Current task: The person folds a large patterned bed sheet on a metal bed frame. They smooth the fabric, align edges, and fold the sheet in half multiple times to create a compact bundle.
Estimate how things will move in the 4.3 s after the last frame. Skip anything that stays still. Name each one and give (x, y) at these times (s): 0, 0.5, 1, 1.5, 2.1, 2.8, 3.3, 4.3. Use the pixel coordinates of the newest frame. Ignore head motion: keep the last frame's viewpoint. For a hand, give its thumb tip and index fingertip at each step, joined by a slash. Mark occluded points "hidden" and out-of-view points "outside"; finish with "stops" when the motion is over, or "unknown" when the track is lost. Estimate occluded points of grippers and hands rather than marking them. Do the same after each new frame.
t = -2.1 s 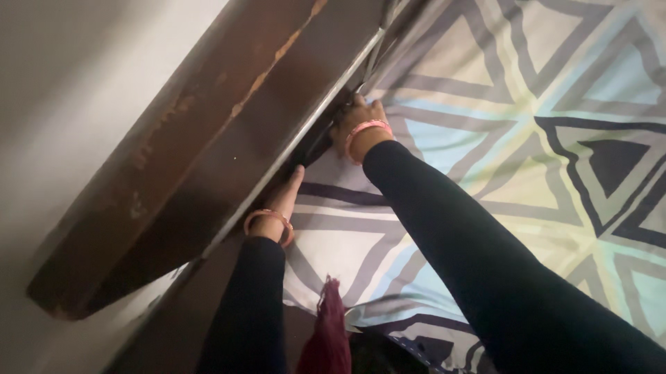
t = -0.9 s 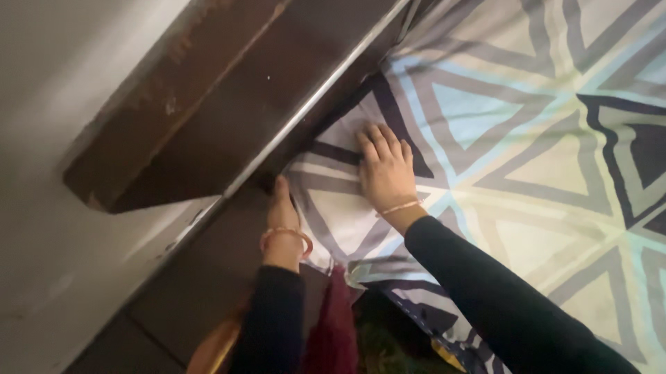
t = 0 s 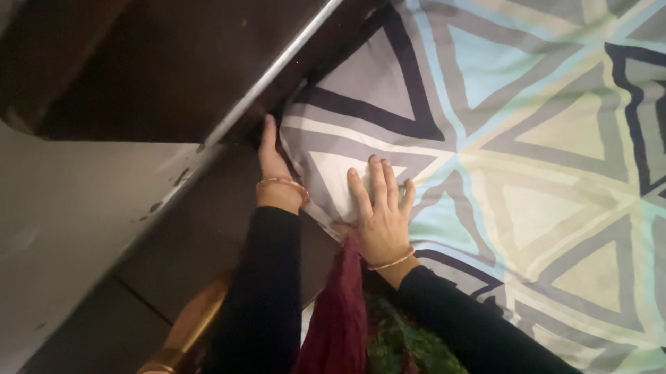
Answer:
triangle-patterned bed sheet: (510, 151) (505, 148) (513, 144) (520, 147) (564, 145) (601, 121) (610, 108) (621, 57)
left hand: (267, 116)/(291, 118) (266, 147)/(296, 152) (278, 163)/(306, 155) (288, 169)/(320, 167) (332, 152)/(292, 133) (405, 118)/(393, 78) (496, 49)/(505, 4) (466, 44)/outside
right hand: (333, 221)/(352, 169) (355, 203)/(343, 165) (346, 208)/(340, 169) (339, 215)/(342, 169) (362, 201)/(362, 180) (408, 200)/(403, 156) (506, 19)/outside outside

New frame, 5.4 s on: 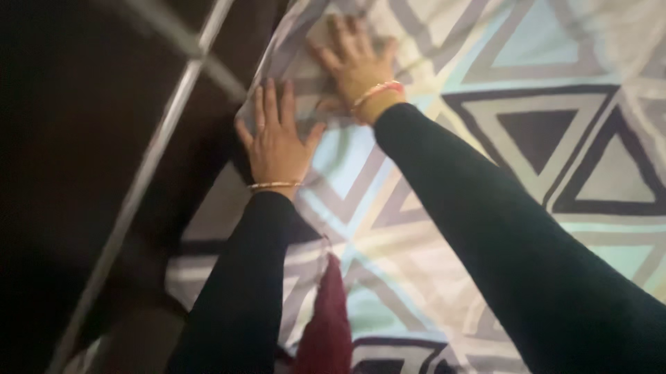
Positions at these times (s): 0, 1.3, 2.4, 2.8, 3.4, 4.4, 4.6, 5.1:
triangle-patterned bed sheet: (458, 156) (460, 252) (493, 354) (483, 365) (466, 367) (459, 345) (464, 358) (486, 366)
left hand: (326, 127)/(292, 82) (388, 253)/(394, 220) outside outside outside outside outside outside
right hand: (323, 113)/(312, 44) (390, 247)/(407, 215) outside outside outside outside outside outside

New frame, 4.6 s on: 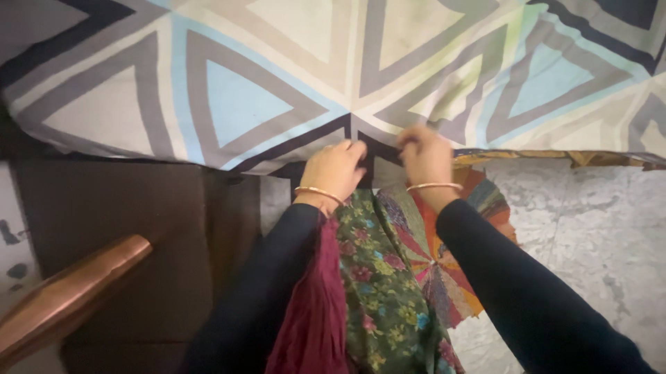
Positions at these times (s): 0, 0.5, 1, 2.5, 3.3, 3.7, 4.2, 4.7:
triangle-patterned bed sheet: (349, 78) (377, 77) (398, 76) (376, 95) (396, 105) (403, 96) (405, 92) (399, 83)
left hand: (364, 173)/(360, 159) (418, 184)/(427, 143) (406, 159)/(402, 143) (380, 153)/(391, 162) (378, 151)/(394, 159) (379, 128)/(396, 147) (377, 116)/(394, 139) (376, 111)/(392, 141)
right hand: (412, 146)/(403, 142) (453, 139)/(453, 136) (487, 135)/(490, 128) (435, 159)/(423, 162) (434, 165)/(428, 177) (426, 149)/(417, 152) (431, 141)/(417, 142) (456, 122)/(424, 147)

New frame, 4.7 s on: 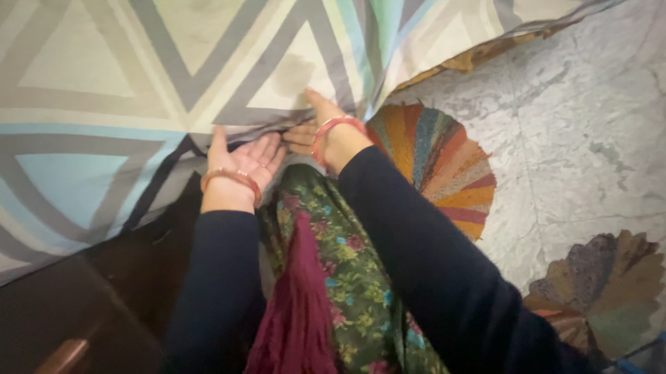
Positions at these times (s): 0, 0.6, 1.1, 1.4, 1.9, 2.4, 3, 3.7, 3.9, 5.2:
triangle-patterned bed sheet: (229, 78) (211, 60) (234, 65) (225, 61) (211, 84) (188, 83) (182, 87) (185, 93) (173, 96) (171, 92)
left hand: (213, 122)/(265, 135) (197, 126)/(251, 130) (192, 122)/(240, 118) (171, 111)/(216, 102) (176, 171)/(225, 165) (184, 200)/(196, 214) (150, 191)/(178, 168) (132, 193)/(163, 160) (133, 233)/(154, 198) (15, 243)/(78, 204)
right hand: (310, 89)/(305, 123) (309, 78)/(313, 118) (310, 80)/(307, 124) (312, 68)/(301, 92) (313, 80)/(304, 94) (313, 77)/(309, 103) (313, 76)/(307, 99) (226, 132)/(226, 147) (206, 125)/(218, 134) (222, 125)/(236, 143)

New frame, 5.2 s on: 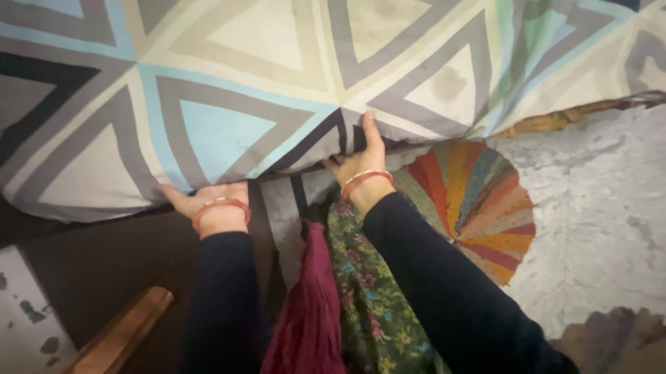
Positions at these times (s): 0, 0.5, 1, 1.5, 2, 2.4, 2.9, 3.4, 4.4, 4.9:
triangle-patterned bed sheet: (328, 78) (341, 85) (361, 80) (373, 55) (436, 46) (468, 48) (511, 43) (524, 43) (456, 41) (458, 37)
left hand: (159, 181)/(200, 159) (214, 179)/(246, 179) (300, 138)/(306, 158) (350, 135)/(341, 141) (519, 132)/(525, 111) (534, 121)/(534, 110) (550, 140)/(548, 125) (549, 129)/(550, 120) (497, 129)/(491, 131) (505, 111)/(515, 122)
right hand: (370, 116)/(351, 137) (371, 125)/(356, 143) (414, 126)/(401, 137) (448, 128)/(424, 128) (504, 108)/(496, 112) (522, 110)/(508, 110) (610, 76)/(579, 77) (653, 105)/(629, 98) (572, 142)/(563, 142) (536, 116)/(523, 116)

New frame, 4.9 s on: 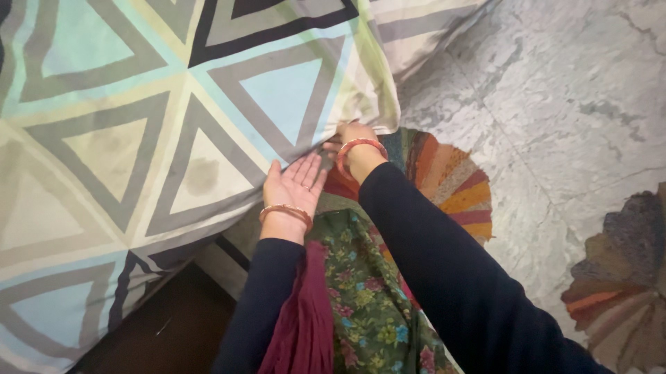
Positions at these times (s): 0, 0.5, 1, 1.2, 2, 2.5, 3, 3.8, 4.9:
triangle-patterned bed sheet: (198, 125) (195, 119) (199, 115) (196, 115) (199, 119) (181, 115) (131, 114) (112, 66) (219, 47)
left hand: (275, 161)/(307, 155) (266, 157)/(309, 149) (248, 138)/(299, 140) (249, 137)/(292, 138) (262, 138)/(298, 133) (200, 159)/(214, 156) (26, 142)/outside outside (326, 79)/(300, 37)
right hand: (341, 126)/(335, 129) (348, 121)/(345, 122) (346, 121)/(335, 130) (344, 121)/(329, 132) (350, 89)/(343, 98) (356, 100)/(353, 101) (170, 81)/(172, 78) (27, 121)/outside (327, 62)/(314, 45)

